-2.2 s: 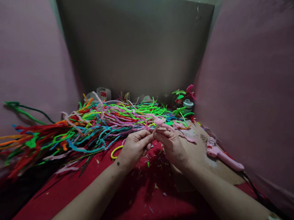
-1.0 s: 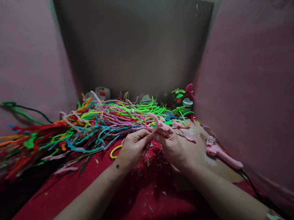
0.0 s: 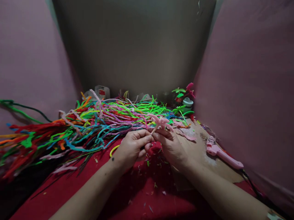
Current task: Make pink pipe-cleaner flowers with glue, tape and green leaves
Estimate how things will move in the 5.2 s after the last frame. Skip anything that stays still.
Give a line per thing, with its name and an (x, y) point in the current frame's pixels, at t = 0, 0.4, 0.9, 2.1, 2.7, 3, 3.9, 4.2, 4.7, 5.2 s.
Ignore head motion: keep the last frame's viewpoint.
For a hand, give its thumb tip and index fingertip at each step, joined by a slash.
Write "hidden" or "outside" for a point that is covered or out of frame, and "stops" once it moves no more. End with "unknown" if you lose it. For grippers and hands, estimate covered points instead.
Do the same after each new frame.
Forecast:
left hand: (155, 137)/(152, 141) (155, 138)/(153, 145) (151, 136)/(153, 143) (155, 135)/(152, 143) (153, 136)/(150, 131) (151, 138)/(152, 139) (154, 134)/(150, 138) (154, 135)/(150, 144) (152, 139)/(155, 142) (153, 137)/(154, 142)
right hand: (153, 134)/(153, 134) (154, 135)/(154, 135) (153, 134)/(150, 130) (154, 133)/(153, 132) (157, 132)/(156, 131) (155, 134)/(153, 130) (155, 133)/(150, 133) (154, 136)/(153, 133) (154, 135)/(152, 128) (154, 135)/(152, 133)

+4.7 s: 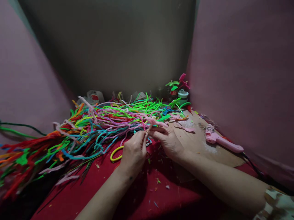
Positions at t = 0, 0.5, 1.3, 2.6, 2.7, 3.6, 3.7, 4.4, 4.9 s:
left hand: (149, 137)/(152, 139) (149, 135)/(151, 140) (150, 135)/(147, 136) (151, 134)/(147, 135) (150, 134)/(147, 135) (150, 137)/(150, 137) (149, 137)/(150, 138) (150, 133)/(147, 141) (149, 134)/(147, 138)
right hand: (149, 133)/(147, 126) (149, 133)/(146, 132) stops

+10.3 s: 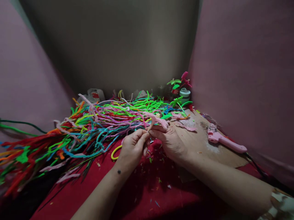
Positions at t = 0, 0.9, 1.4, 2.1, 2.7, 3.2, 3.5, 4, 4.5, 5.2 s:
pink pipe-cleaner flower: (155, 120) (153, 118) (153, 118) (153, 118) (147, 115) (150, 116) (146, 114) (152, 117) (156, 119) (159, 117)
small tape roll with white perforated core: hidden hidden hidden hidden hidden (155, 135) (151, 132) (160, 149) stops
left hand: (150, 134)/(150, 142) (150, 134)/(149, 139) (152, 132)/(149, 136) (152, 133)/(150, 139) (144, 131)/(146, 135) (146, 132)/(148, 135) (143, 131)/(144, 134) (147, 134)/(149, 135) (153, 134)/(151, 143) (154, 134)/(154, 143)
right hand: (151, 132)/(150, 134) (150, 131)/(153, 136) (151, 132)/(149, 129) (152, 130)/(153, 131) (150, 130)/(152, 139) (158, 123)/(149, 132) (152, 131)/(149, 126) (150, 133)/(147, 130) (151, 132)/(153, 131) (152, 130)/(153, 131)

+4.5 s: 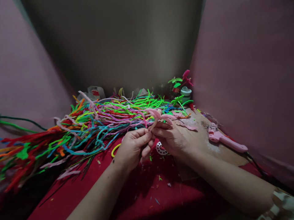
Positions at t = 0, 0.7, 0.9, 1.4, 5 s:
pink pipe-cleaner flower: (158, 117) (160, 115) (160, 115) (147, 112) hidden
left hand: (154, 132)/(152, 141) (155, 132)/(155, 141) (156, 132)/(156, 142) (147, 129)/(146, 134) (127, 153)/(125, 153)
right hand: (152, 130)/(154, 129) (153, 128)/(154, 129) (153, 128)/(153, 129) (151, 132)/(152, 141) (84, 103)/(87, 102)

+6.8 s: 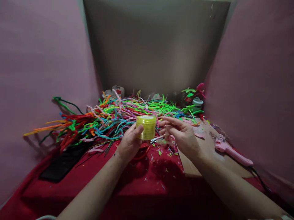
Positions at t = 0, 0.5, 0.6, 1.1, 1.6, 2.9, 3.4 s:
small tape roll with white perforated core: (169, 138) (169, 148) (168, 148) (143, 166) hidden hidden hidden
stack of yellowish clear tape rolls: (146, 128) (139, 125) (137, 125) (116, 132) (95, 155) (135, 163) (136, 167)
left hand: (143, 125)/(149, 121) (135, 122)/(141, 121) (133, 123)/(139, 121) (104, 130)/(120, 125) (81, 154)/(103, 140) unknown
right hand: (166, 127)/(161, 119) (168, 138)/(167, 136) (166, 139)/(165, 137) (143, 153)/(146, 157) (114, 166)/(113, 165) (138, 176)/(132, 152) (141, 181)/(133, 154)

